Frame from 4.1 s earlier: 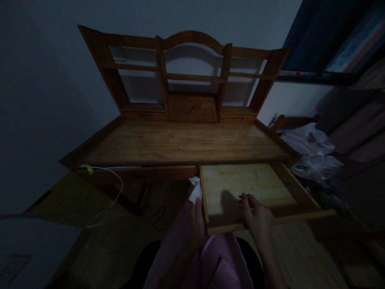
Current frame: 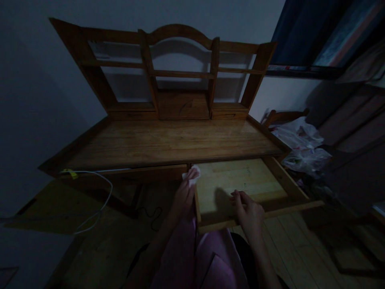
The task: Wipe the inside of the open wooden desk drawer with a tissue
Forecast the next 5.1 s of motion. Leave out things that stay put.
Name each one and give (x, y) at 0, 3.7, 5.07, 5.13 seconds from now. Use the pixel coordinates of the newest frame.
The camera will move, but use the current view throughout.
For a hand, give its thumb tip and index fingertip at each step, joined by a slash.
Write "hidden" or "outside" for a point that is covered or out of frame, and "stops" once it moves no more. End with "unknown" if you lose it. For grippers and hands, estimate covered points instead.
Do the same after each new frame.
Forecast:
crumpled white tissue: (192, 175) (191, 200) (187, 201) (184, 193)
left hand: (191, 186)/(196, 177) (194, 206)/(195, 201) (187, 203)/(187, 196) (185, 195)/(185, 188)

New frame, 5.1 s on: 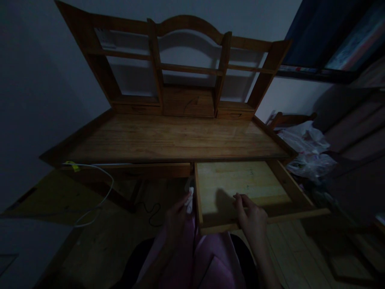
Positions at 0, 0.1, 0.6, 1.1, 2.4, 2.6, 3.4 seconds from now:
crumpled white tissue: (189, 200) (186, 192) (193, 192) (195, 225) (193, 222) (193, 201) (194, 174)
left hand: (189, 202)/(190, 195) (188, 194)/(188, 187) (192, 196)/(195, 189) (195, 231)/(198, 219) (193, 224)/(196, 214) (193, 208)/(196, 198) (191, 180)/(195, 172)

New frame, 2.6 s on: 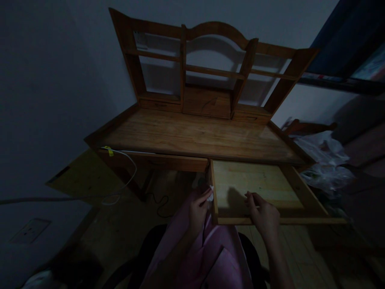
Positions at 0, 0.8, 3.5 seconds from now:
crumpled white tissue: (211, 193) (212, 169) (209, 221)
left hand: (209, 199)/(213, 191) (208, 174)/(212, 167) (213, 223)/(211, 220)

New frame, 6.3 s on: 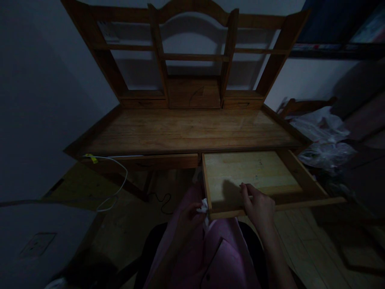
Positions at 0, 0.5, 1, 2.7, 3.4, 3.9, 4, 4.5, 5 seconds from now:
crumpled white tissue: (203, 208) (202, 200) (201, 193) hidden (201, 178) (196, 185) (197, 166) (208, 175) (211, 199)

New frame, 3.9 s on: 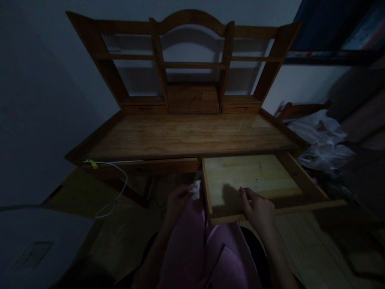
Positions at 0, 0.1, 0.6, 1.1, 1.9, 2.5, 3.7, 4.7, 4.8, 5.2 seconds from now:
crumpled white tissue: (196, 189) (198, 170) (209, 179) (212, 203) (198, 171) (203, 180) (208, 212) (209, 194) (210, 197) (211, 209)
left hand: (195, 193)/(196, 190) (196, 175)/(200, 172) (205, 181)/(212, 181) (207, 206)/(217, 206) (197, 173)/(198, 172) (202, 183)/(207, 181) (203, 217)/(209, 217) (204, 199)/(213, 198) (203, 203)/(213, 202) (203, 216)/(213, 216)

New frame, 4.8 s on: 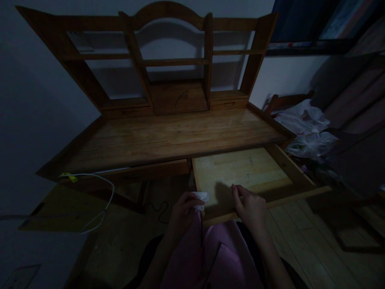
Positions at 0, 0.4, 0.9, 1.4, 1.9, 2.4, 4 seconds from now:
crumpled white tissue: (200, 199) (203, 211) (193, 212) (199, 175) (194, 170) (195, 180) (185, 183)
left hand: (194, 206)/(204, 204) (195, 220)/(205, 219) (190, 217)/(192, 215) (195, 181)/(198, 179) (191, 175)/(193, 172) (192, 186)/(197, 183) (187, 185)/(185, 183)

